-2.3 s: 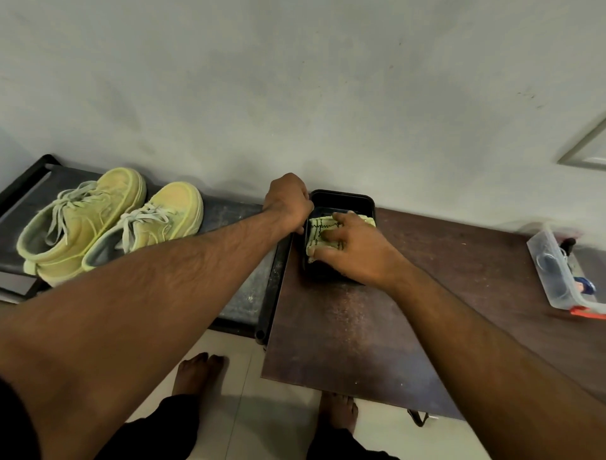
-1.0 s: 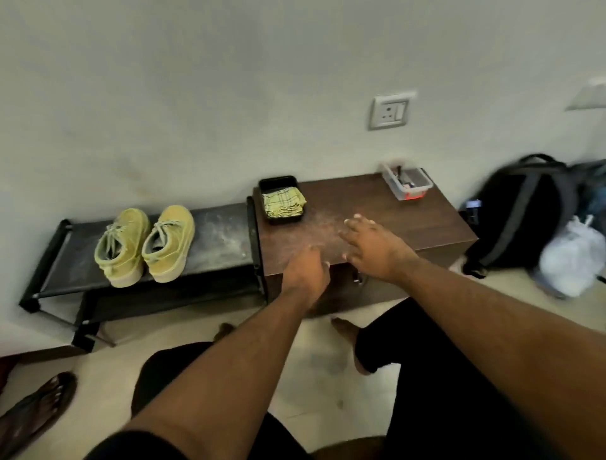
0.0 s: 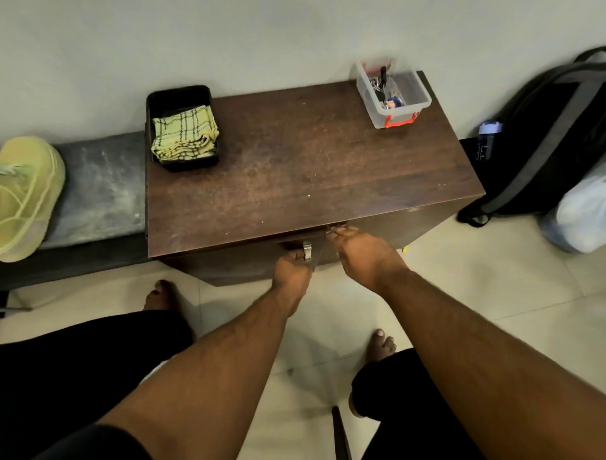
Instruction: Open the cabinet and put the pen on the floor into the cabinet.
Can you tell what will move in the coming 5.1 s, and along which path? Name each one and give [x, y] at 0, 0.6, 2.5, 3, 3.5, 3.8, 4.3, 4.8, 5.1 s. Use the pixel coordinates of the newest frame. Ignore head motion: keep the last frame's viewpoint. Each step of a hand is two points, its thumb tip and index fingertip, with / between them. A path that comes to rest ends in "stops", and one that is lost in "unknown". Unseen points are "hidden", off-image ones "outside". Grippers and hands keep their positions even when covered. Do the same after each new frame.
brown wooden cabinet door: [241, 263] [243, 275] [183, 335] [198, 303] stops
brown wooden cabinet door: [412, 228] [412, 230] hidden hidden [477, 297] stops
left hand: [308, 272]/[313, 253] [306, 271]/[307, 281] [219, 350]/[219, 299] [259, 324]/[257, 280] [244, 306]/[233, 259] [123, 336]/[94, 301] outside [71, 425]/[78, 409] [101, 420]/[106, 424]
right hand: [342, 244]/[323, 222] [344, 260]/[323, 228] unknown

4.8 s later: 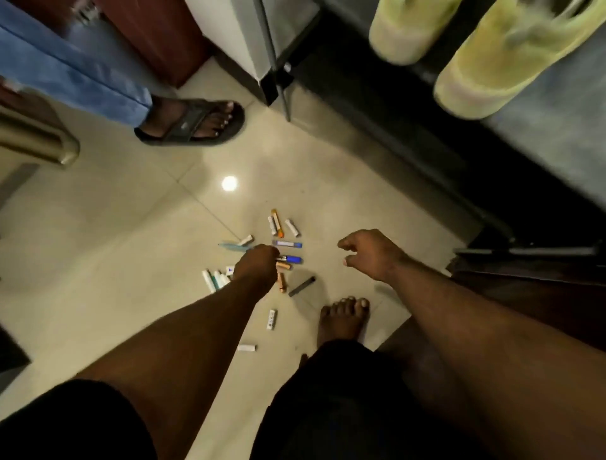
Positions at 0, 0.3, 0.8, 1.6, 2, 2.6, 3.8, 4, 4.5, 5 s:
copper-colored battery: [281, 282] [281, 282] [287, 280] outside outside [568, 307] [585, 300] stops
dark grey pencil lead case: [301, 286] [301, 286] [302, 288] outside outside outside hidden hidden hidden hidden
left hand: [271, 268]/[278, 256] [275, 275]/[274, 279] [290, 284]/[287, 288] outside outside [577, 320]/[555, 311] outside outside [259, 248]/[257, 247] [247, 246]/[247, 244]
right hand: [346, 263]/[340, 244] [320, 275]/[313, 264] [316, 287]/[308, 276] outside outside [596, 358]/outside outside outside [347, 251]/[347, 239] [304, 251]/[302, 246]

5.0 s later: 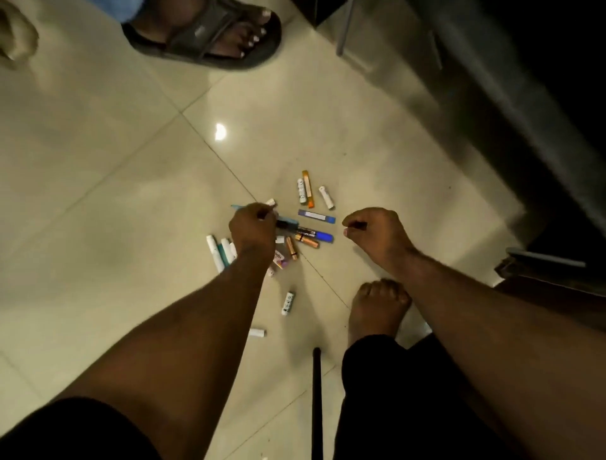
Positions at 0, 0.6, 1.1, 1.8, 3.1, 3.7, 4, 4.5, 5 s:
small white bottle: hidden [242, 258] [246, 248] outside outside stops
blue pencil lead case: [316, 216] [316, 223] [327, 213] hidden outside outside outside outside hidden
left hand: [272, 215]/[271, 211] [233, 251]/[230, 247] [247, 245]/[242, 239] outside outside outside outside outside unknown
right hand: [347, 231]/[344, 224] [325, 220]/[329, 216] [333, 217]/[340, 215] unknown

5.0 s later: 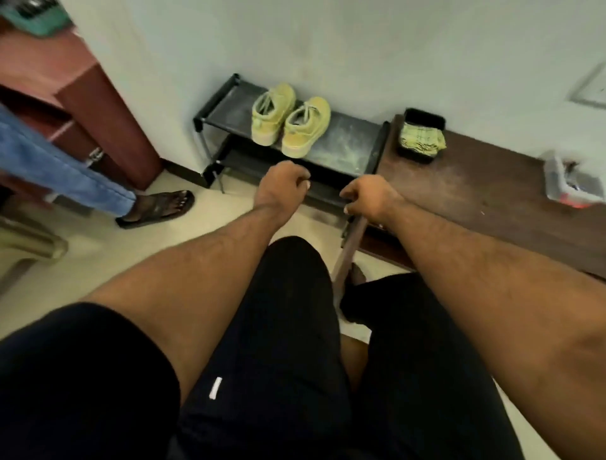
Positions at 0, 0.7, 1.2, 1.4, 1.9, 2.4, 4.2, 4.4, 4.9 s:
white battery: hidden hidden [221, 293] [221, 294] [238, 234] [364, 201] [412, 230] stops
black marker with blue cap: [232, 270] [232, 270] [231, 272] [234, 273] [263, 200] [399, 194] [417, 234] stops
left hand: [305, 183]/[306, 177] [223, 289]/[223, 290] [229, 295]/[220, 292] [227, 296]/[220, 293] [244, 245]/[245, 245] [363, 215]/[365, 210] [410, 236]/[405, 237] [406, 239]/[404, 238] [405, 209]/[404, 203]
right hand: [348, 208]/[343, 193] [258, 255]/[253, 251] [249, 272]/[247, 270] [251, 271]/[249, 269] [284, 215]/[283, 212] [405, 234]/[407, 231] [415, 241]/[416, 238] [416, 246]/[419, 244] [411, 217]/[417, 211]

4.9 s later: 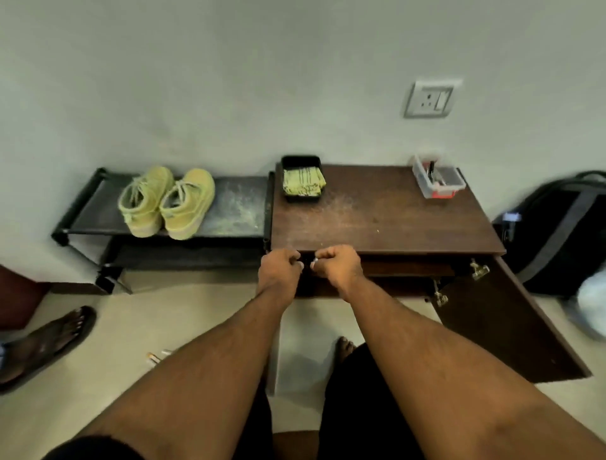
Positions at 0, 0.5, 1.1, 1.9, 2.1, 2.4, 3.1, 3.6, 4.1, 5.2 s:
copper-colored battery: [166, 396] [166, 396] [166, 396] [170, 393] [167, 367] [176, 282] [337, 276] [343, 267] [340, 264] hidden
copper-colored battery: [174, 384] [174, 384] [174, 384] [178, 380] [187, 342] [217, 272] [364, 285] [356, 274] [347, 268] hidden
left hand: [300, 262]/[298, 254] [141, 293]/[140, 288] [157, 393]/[157, 396] [177, 392]/[177, 400] [175, 365]/[178, 372] [185, 294]/[176, 294] [338, 289]/[336, 292] [348, 275]/[346, 273] [342, 267]/[339, 268] [324, 267]/[325, 263]
right hand: [309, 268]/[313, 258] [165, 277]/[169, 266] [183, 351]/[181, 345] [181, 376]/[181, 374] [193, 341]/[192, 340] [221, 276]/[221, 273] [367, 296]/[370, 296] [356, 280]/[359, 276] [348, 275]/[347, 272] [342, 277]/[340, 274]

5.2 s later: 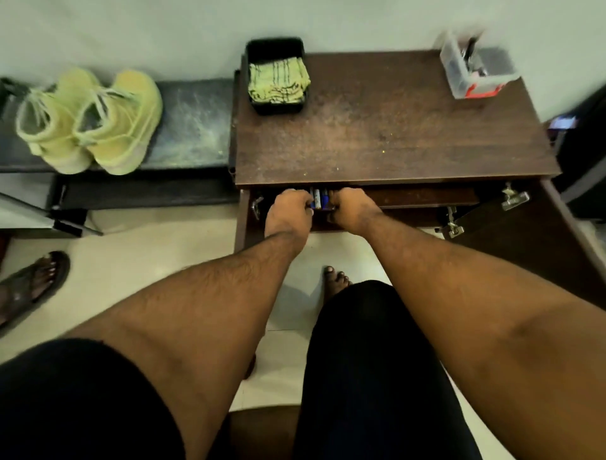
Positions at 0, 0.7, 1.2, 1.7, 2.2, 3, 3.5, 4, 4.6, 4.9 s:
white battery: [137, 307] [137, 307] [137, 307] [137, 307] [139, 306] [139, 162] [342, 228] [347, 211] [342, 199] [340, 198]
white battery: [153, 297] [153, 297] [153, 297] [153, 297] [154, 293] [177, 162] [371, 226] [360, 211] [350, 198] [346, 198]
left hand: [308, 206]/[310, 200] [2, 276]/[20, 265] [97, 337]/[98, 330] [137, 308]/[127, 309] [142, 305]/[144, 311] [148, 179]/[133, 185] [345, 239]/[344, 242] [352, 221]/[348, 220] [345, 204]/[340, 209] [340, 206]/[336, 206]
right hand: [332, 218]/[331, 213] [67, 233]/[58, 230] [126, 296]/[119, 292] [150, 297]/[153, 294] [158, 292]/[162, 289] [184, 179]/[175, 183] [373, 236]/[372, 239] [356, 219]/[358, 218] [349, 204]/[351, 202] [345, 201]/[346, 200]

